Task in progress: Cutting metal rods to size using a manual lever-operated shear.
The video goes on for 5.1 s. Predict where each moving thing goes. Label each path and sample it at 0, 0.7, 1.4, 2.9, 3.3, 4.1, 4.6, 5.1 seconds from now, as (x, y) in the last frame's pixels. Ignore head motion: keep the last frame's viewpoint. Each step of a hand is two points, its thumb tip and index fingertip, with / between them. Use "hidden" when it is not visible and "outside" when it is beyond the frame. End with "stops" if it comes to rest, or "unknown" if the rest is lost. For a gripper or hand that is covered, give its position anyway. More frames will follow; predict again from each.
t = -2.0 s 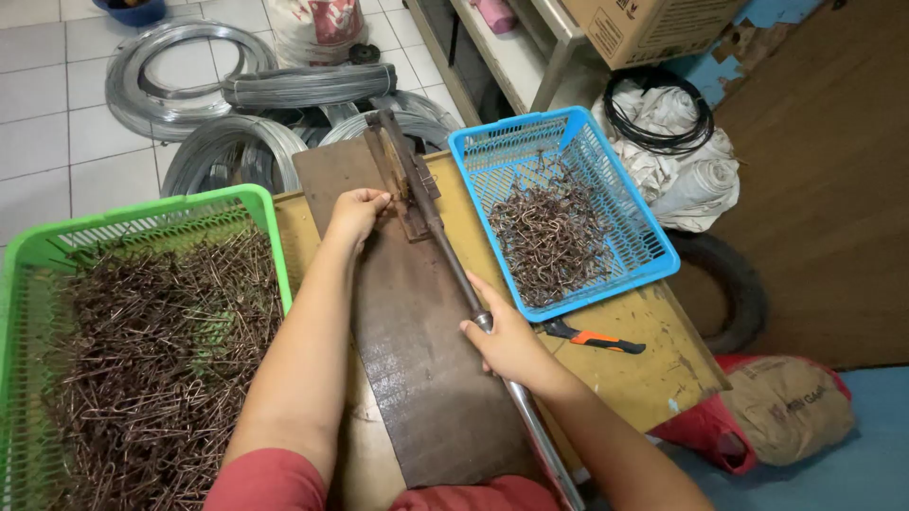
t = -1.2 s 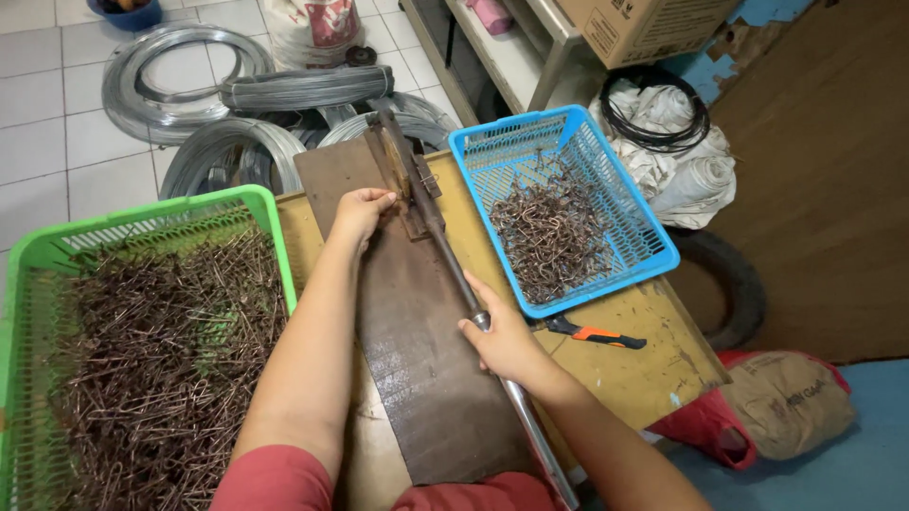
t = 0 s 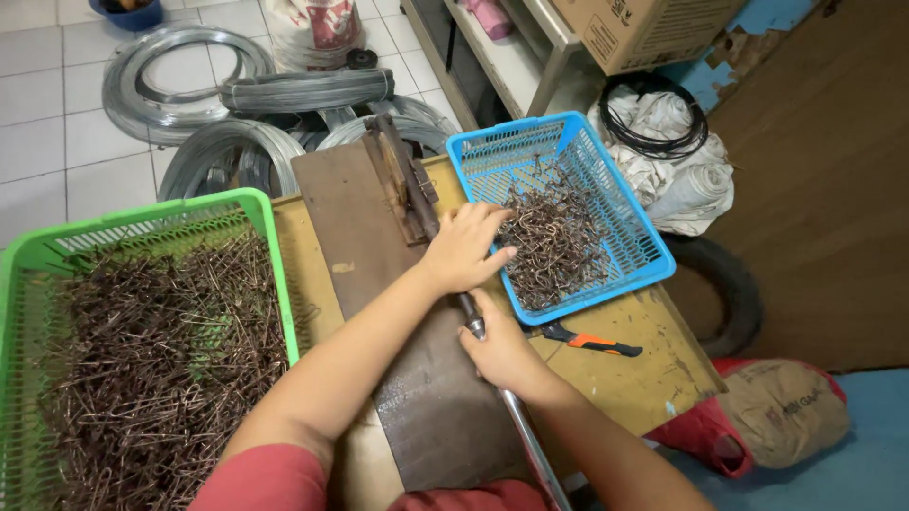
left hand: (518, 251)/(511, 217) (512, 261)/(510, 221) (508, 259)/(511, 214) (390, 223)/(366, 200) (392, 215)/(381, 192) (391, 212)/(395, 193) (387, 205)/(385, 193) (385, 202)/(388, 193)
right hand: (456, 329)/(461, 286) (473, 345)/(470, 336) (471, 342)/(473, 331) (469, 337)/(479, 317) (467, 335)/(475, 320) (466, 335)/(472, 323) (465, 334)/(472, 322) (460, 339)/(471, 290)

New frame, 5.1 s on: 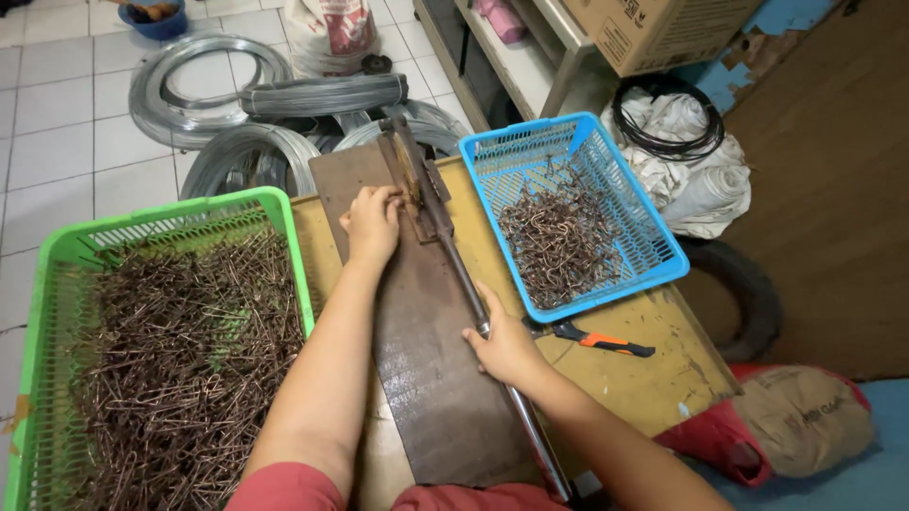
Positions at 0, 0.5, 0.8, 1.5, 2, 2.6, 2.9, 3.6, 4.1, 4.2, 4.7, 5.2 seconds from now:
long steel shear lever: (483, 322) (490, 307) (496, 278) (493, 286) (491, 317) (487, 326) (485, 324) (482, 323) (481, 326) (481, 326) (485, 325) (488, 329)
left hand: (396, 202)/(399, 193) (393, 202)/(397, 197) (393, 204)/(398, 200) (402, 207)/(403, 204) (402, 205)/(403, 202) (404, 203)/(403, 200) (428, 202)/(422, 189) (534, 292)/(533, 245) (531, 290)/(531, 247) (533, 287)/(531, 243) (400, 210)/(375, 187) (400, 208)/(400, 205)
right hand: (467, 335)/(479, 287) (476, 323)/(487, 265) (480, 291)/(488, 230) (477, 305)/(489, 239) (472, 325)/(481, 275) (469, 328)/(482, 281) (467, 332)/(480, 299) (472, 323)/(473, 329) (471, 320)/(472, 326) (472, 323)/(475, 331) (477, 334)/(484, 318) (476, 331)/(483, 295)

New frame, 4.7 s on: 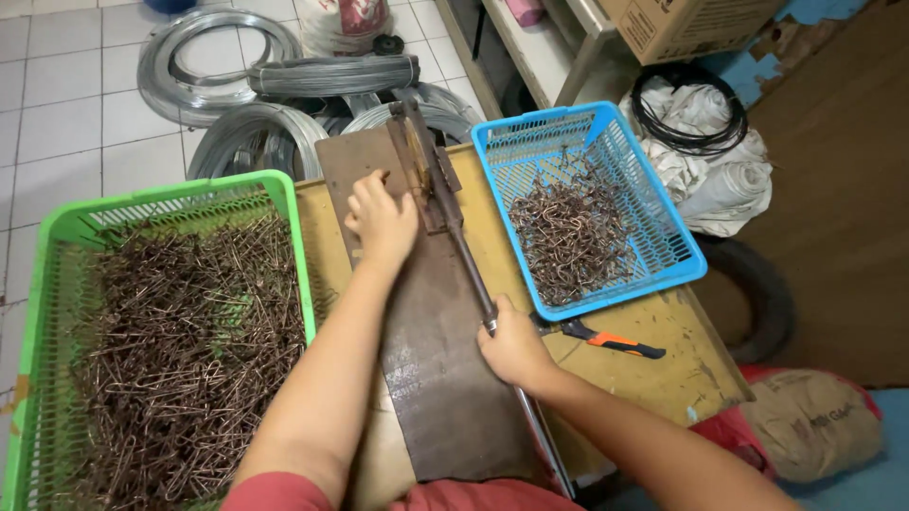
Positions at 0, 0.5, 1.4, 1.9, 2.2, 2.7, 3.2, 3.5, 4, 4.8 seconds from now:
long steel shear lever: (491, 319) (494, 324) (511, 298) (497, 311) (494, 310) (495, 307) (498, 306) (499, 309) (501, 314) (500, 337)
small bent copper-colored rod: (425, 193) (415, 195) (428, 209) (424, 200) (435, 203) (545, 256) hidden hidden hidden hidden
left hand: (407, 198)/(382, 174) (407, 195)/(407, 193) (417, 212)/(420, 207) (421, 198)/(425, 191) (422, 191)/(424, 190) (542, 263)/(559, 256) (572, 251)/(567, 205) (576, 276)/(579, 224) (559, 248)/(562, 229) (537, 284)/(526, 233)
right hand: (482, 328)/(490, 312) (482, 326)/(490, 289) (503, 285)/(500, 263) (487, 309)/(494, 286) (482, 307)/(491, 288) (484, 306)/(492, 290) (490, 309)/(493, 294) (491, 305)/(496, 287) (497, 304)/(505, 281) (480, 313)/(488, 276)

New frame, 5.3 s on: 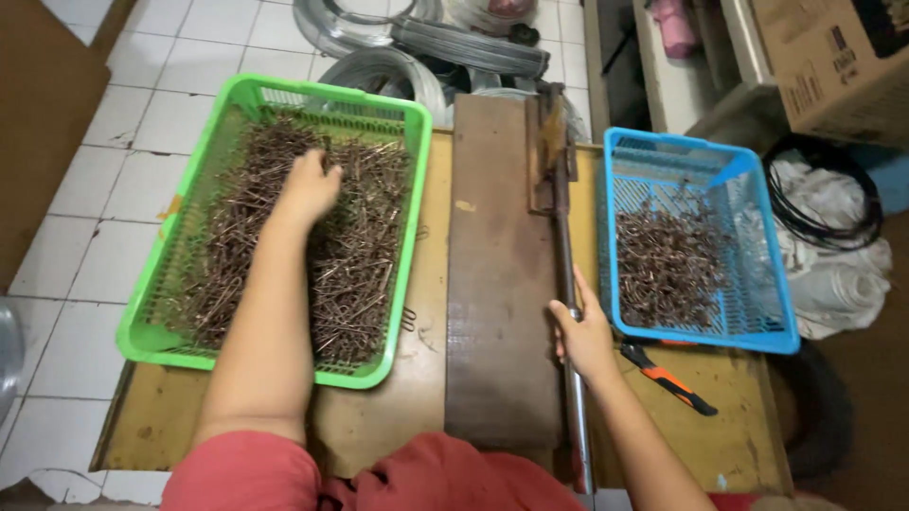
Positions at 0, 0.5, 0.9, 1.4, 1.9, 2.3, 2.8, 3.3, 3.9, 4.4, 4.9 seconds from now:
long steel shear lever: (572, 308) (573, 305) (572, 304) (575, 305) (576, 309) (570, 308) (611, 264) (606, 260) (582, 287) (580, 293) (572, 294)
small bent copper-colored rod: hidden hidden (364, 166) (382, 163) (436, 163) (500, 175) (543, 159) (539, 141) (555, 141) (555, 141) (563, 140)
left hand: (340, 167)/(325, 153) (382, 202)/(388, 196) (387, 165)/(392, 165) (397, 183)/(395, 156) (410, 182)/(412, 168) (447, 199)/(451, 181) (505, 155)/(496, 157) (502, 145)/(496, 149) (529, 151)/(519, 157) (523, 152)/(518, 155) (530, 152)/(526, 152)
right hand: (553, 304)/(571, 268) (555, 301)/(574, 266) (555, 298)/(573, 265) (558, 300)/(575, 266) (555, 305)/(575, 270) (552, 304)/(571, 269) (593, 262)/(607, 218) (582, 261)/(588, 219) (563, 291)/(588, 240) (559, 297)/(581, 252) (553, 297)/(575, 255)

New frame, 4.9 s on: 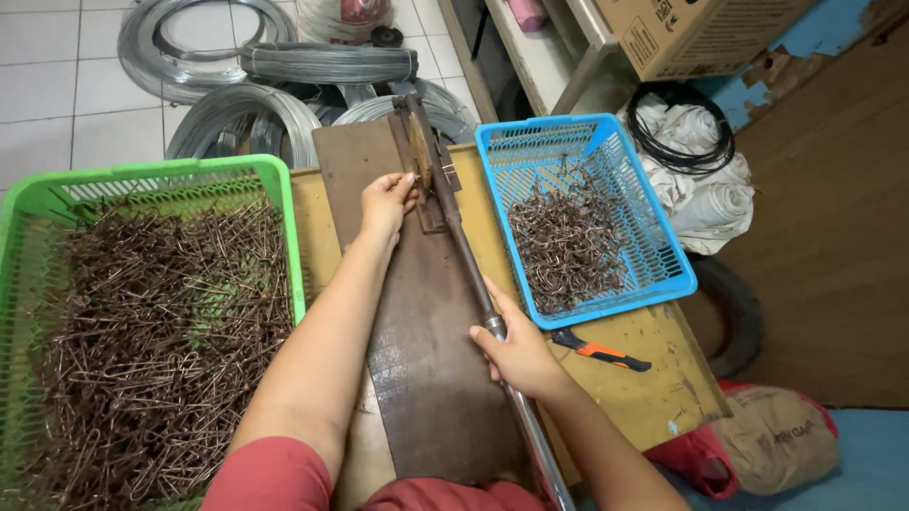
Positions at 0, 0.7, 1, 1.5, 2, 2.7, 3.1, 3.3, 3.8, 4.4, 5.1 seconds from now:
long steel shear lever: (493, 322) (492, 322) (493, 320) (486, 314) (485, 320) (482, 321) (482, 319) (483, 317) (489, 324) (488, 325) (508, 306)
small bent copper-colored rod: (429, 175) (434, 175) (434, 186) (434, 186) (434, 186) (434, 186) (434, 186) (434, 186) (428, 186) (424, 185) (412, 192)
left hand: (413, 173)/(411, 173) (415, 173)/(412, 174) (403, 160)/(383, 160) (551, 274)/(542, 242) (554, 284)/(550, 252) (549, 287)/(547, 249) (551, 284)/(547, 243) (551, 283)/(547, 239) (453, 201)/(426, 172) (406, 185)/(410, 170) (412, 186)/(415, 186)
right hand: (475, 332)/(485, 279) (475, 332)/(482, 278) (475, 330)/(484, 275) (471, 326)/(478, 298) (469, 327)/(486, 313) (473, 322)/(482, 318) (477, 334)/(484, 307) (478, 334)/(485, 302) (479, 335)/(489, 289) (469, 336)/(478, 305) (499, 328)/(509, 265)

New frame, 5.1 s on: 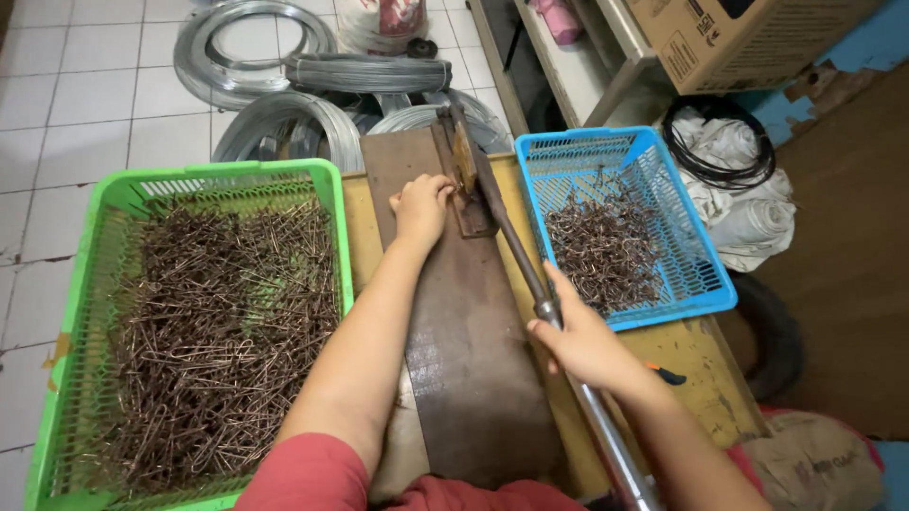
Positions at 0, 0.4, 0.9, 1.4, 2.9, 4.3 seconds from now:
long steel shear lever: (545, 308) (552, 309) (540, 324) (528, 326) stops
small bent copper-colored rod: (457, 193) (469, 203) (471, 197) (432, 173) hidden hidden
left hand: (450, 189)/(453, 189) (456, 204)/(458, 202) (456, 189)/(459, 186) (409, 155)/(430, 162) (290, 257)/(241, 234) (285, 287)/(282, 287)
right hand: (536, 329)/(547, 267) (543, 328)/(554, 264) (525, 338)/(542, 288) (511, 340)/(526, 295) stops

